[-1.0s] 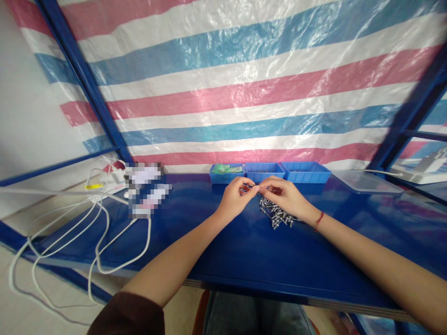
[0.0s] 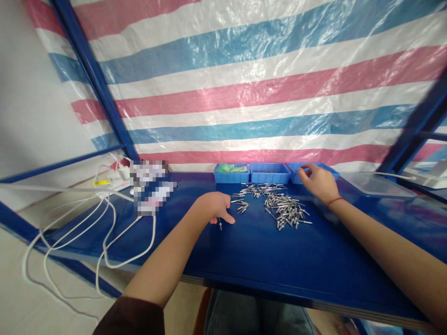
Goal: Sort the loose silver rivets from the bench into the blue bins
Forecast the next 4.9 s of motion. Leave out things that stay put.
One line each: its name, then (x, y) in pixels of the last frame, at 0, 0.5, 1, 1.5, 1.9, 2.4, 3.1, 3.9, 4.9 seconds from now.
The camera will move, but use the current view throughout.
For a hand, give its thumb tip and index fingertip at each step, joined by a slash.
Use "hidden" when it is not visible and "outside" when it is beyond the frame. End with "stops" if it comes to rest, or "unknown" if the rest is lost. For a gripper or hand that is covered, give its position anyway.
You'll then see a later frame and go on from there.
silver rivet: hidden hidden (248, 209) (259, 192) (262, 189) (264, 186) (262, 185) (307, 173) hidden
left hand: (233, 225)/(229, 211) (241, 229)/(232, 218) (242, 216)/(246, 217) (259, 194)/(261, 193) (267, 193)/(265, 192) (268, 191)/(266, 192) (263, 188)/(259, 187) (257, 204)/(253, 202) (251, 198)/(254, 198)
right hand: (300, 170)/(300, 169) (283, 176)/(281, 175) (255, 216)/(256, 218) (264, 189)/(262, 193) (265, 188)/(264, 190) (266, 187)/(261, 186) (268, 187)/(265, 187) (312, 171)/(312, 174) (268, 192)/(265, 192)

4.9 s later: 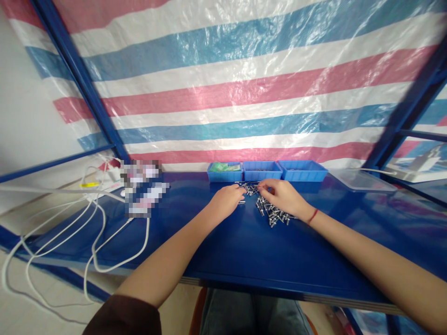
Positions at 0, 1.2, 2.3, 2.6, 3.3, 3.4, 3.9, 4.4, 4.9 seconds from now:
silver rivet: hidden (255, 185) (279, 165) (295, 170) hidden hidden hidden hidden hidden
silver rivet: hidden hidden hidden hidden (254, 188) (255, 188) (257, 185) (257, 185) (262, 171)
left hand: (244, 196)/(247, 196) (257, 187)/(260, 189) (253, 200)/(252, 189) (243, 203)/(243, 203) (254, 188)/(252, 188) (254, 186)/(252, 187) (259, 190)/(255, 189) (260, 191)/(258, 190) (251, 189)/(249, 179)
right hand: (261, 190)/(257, 190) (257, 185)/(255, 185) (283, 168)/(282, 175) (301, 166)/(300, 171) (256, 197)/(254, 198) (256, 194)/(255, 197) (261, 185)/(260, 186) (261, 187)/(259, 187) (272, 173)/(269, 178)

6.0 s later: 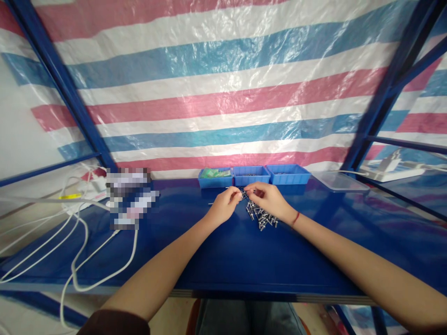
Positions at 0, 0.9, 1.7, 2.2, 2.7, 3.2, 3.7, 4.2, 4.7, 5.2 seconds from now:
silver rivet: (242, 192) (244, 192) (281, 174) hidden hidden hidden hidden hidden hidden hidden
silver rivet: hidden hidden hidden (228, 197) (240, 192) (240, 191) (239, 191) (287, 174) hidden hidden
left hand: (242, 194)/(242, 198) (244, 195)/(242, 195) (217, 208)/(215, 202) (225, 200)/(224, 203) (240, 195)/(240, 197) (244, 196)/(243, 195) (241, 193)/(239, 193) (242, 199)/(245, 199) (256, 218)/(259, 215) (250, 215)/(250, 213)
right hand: (249, 193)/(244, 192) (248, 193)/(246, 193) (288, 171)/(287, 173) (264, 184)/(261, 185) (242, 196)/(240, 194) (244, 194)/(241, 193) (247, 193)/(245, 196) (291, 170)/(290, 173) (271, 179)/(266, 179) (256, 193)/(253, 198)

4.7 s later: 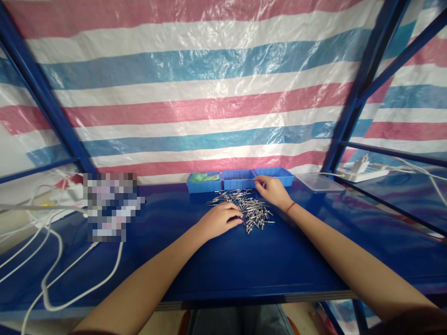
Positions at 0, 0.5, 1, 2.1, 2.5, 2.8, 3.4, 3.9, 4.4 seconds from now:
silver rivet: hidden hidden (236, 209) (231, 195) (233, 195) (266, 177) hidden hidden hidden
silver rivet: hidden hidden hidden hidden hidden hidden hidden (235, 212) (231, 195)
left hand: (242, 222)/(246, 218) (237, 219)/(237, 217) (232, 213)/(236, 217) (232, 201)/(233, 199) (233, 201)/(231, 194) (239, 219)/(241, 215) (238, 222)/(236, 221) (232, 215)/(236, 214) (232, 200)/(231, 198)
right hand: (257, 183)/(253, 182) (243, 197)/(240, 202) (241, 203)/(240, 209) (233, 197)/(231, 197) (238, 194)/(236, 197) (270, 175)/(269, 178) (257, 180)/(256, 181) (245, 190)/(242, 193) (232, 199)/(231, 200)

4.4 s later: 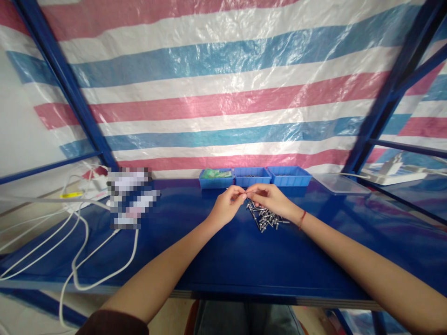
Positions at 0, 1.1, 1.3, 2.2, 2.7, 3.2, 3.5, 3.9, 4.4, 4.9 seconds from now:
silver rivet: hidden hidden hidden hidden hidden (238, 189) (242, 190) (244, 192) (246, 190) (281, 173)
left hand: (246, 197)/(245, 195) (241, 189)/(240, 188) (242, 190)/(241, 192) (232, 201)/(234, 204) (232, 203)/(230, 205) (235, 190)/(237, 192) (235, 188)/(237, 190) (246, 195)/(248, 195) (246, 195)/(244, 194) (259, 219)/(263, 211)
right hand: (247, 196)/(246, 196) (246, 194)/(246, 193) (248, 192)/(249, 193) (284, 173)/(283, 172) (261, 184)/(258, 181) (246, 200)/(245, 197) (246, 191)/(244, 195) (246, 192)/(244, 193) (249, 192)/(247, 192) (282, 170)/(281, 176)

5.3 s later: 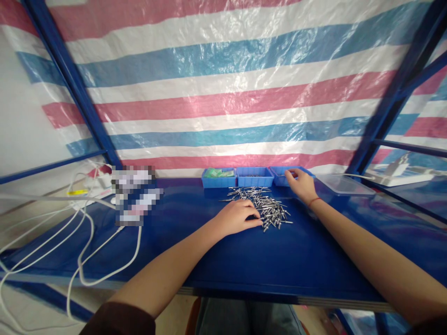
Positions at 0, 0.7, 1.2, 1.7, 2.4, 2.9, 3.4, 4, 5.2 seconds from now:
silver rivet: hidden (248, 192) (247, 188) (247, 188) (260, 172) (286, 175) hidden hidden hidden
silver rivet: hidden hidden hidden hidden hidden hidden (262, 220) (248, 192) (248, 190)
left hand: (262, 223)/(261, 220) (245, 194)/(246, 198) (243, 190)/(246, 194) (249, 191)/(250, 189) (257, 206)/(259, 200) (262, 222)/(263, 221) (259, 219)/(258, 220) (247, 195)/(249, 199) (252, 195)/(253, 195)
right hand: (286, 172)/(286, 173) (254, 193)/(250, 190) (252, 187)/(249, 187) (251, 189)/(249, 189) (265, 177)/(263, 182) (291, 171)/(289, 175) (272, 177)/(270, 176) (253, 194)/(249, 191) (249, 191)/(248, 191)

